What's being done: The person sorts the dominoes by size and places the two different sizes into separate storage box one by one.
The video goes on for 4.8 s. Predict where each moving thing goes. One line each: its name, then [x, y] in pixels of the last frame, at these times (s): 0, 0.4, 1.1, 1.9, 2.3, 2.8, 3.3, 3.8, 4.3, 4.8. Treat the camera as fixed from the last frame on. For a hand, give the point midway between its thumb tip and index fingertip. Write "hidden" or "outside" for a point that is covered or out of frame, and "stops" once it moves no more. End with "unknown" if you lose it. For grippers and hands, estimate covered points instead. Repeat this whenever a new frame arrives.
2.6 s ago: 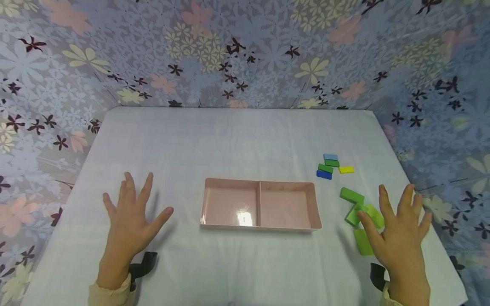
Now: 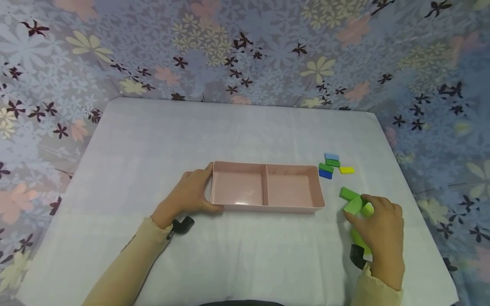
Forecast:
large green domino: [353, 206] [344, 195] [324, 187] [276, 181] [259, 184] [240, 186] [232, 188] [225, 188] [221, 190] [221, 191]
right hand: [359, 206] [348, 196] [326, 187] [281, 182] [265, 186] [244, 189] [237, 190] [231, 192] [226, 193] [227, 200]

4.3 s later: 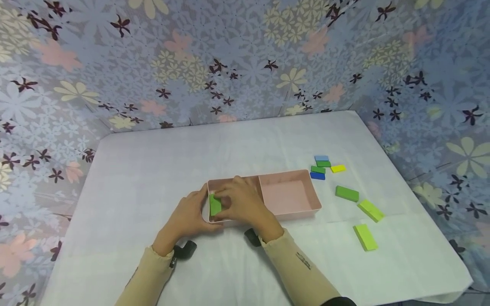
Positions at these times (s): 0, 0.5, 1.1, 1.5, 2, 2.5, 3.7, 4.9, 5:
right hand: [219, 207] [221, 214] [221, 214] [221, 213] [221, 214] [223, 208] [265, 176] [307, 172] [311, 171]

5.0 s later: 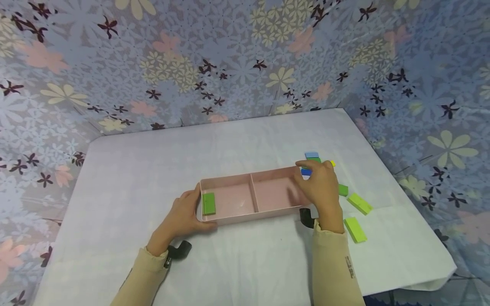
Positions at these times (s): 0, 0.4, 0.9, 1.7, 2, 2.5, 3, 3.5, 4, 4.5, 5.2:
large green domino: [341, 190] [341, 190] [341, 190] [341, 190] [341, 190] [336, 187] [336, 187] [335, 187] [331, 181] [323, 174] [304, 173]
right hand: [301, 168] [309, 170] [324, 174] [339, 180] [338, 183] [341, 186] [344, 190] [343, 189] [338, 177] [329, 172] [309, 171]

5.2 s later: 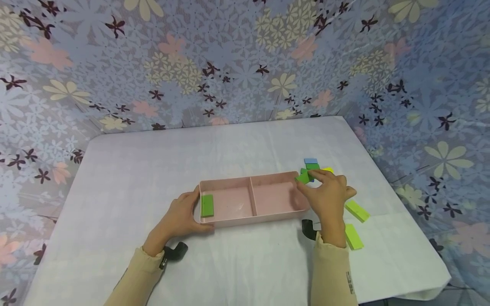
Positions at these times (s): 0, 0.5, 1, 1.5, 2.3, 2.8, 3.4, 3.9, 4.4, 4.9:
large green domino: [304, 178] [283, 178] [266, 180] [247, 185] [231, 192] [223, 197] [217, 202] stops
right hand: [308, 175] [287, 176] [269, 180] [251, 186] [236, 194] [228, 201] [223, 206] stops

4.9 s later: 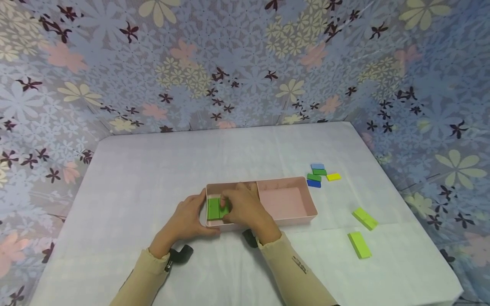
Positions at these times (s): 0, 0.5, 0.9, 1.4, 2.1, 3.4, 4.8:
right hand: [231, 214] [234, 210] [243, 200] [263, 191] [290, 194] [340, 216] [365, 241]

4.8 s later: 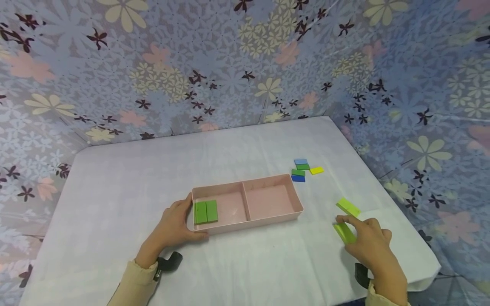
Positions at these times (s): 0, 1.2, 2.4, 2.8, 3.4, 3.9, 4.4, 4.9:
large lime domino: [345, 232] [343, 235] [323, 218] [315, 211] [302, 201] [285, 197] [266, 197] [246, 199]
right hand: [349, 230] [349, 233] [328, 218] [317, 213] [305, 202] [288, 201] [270, 203] [250, 206]

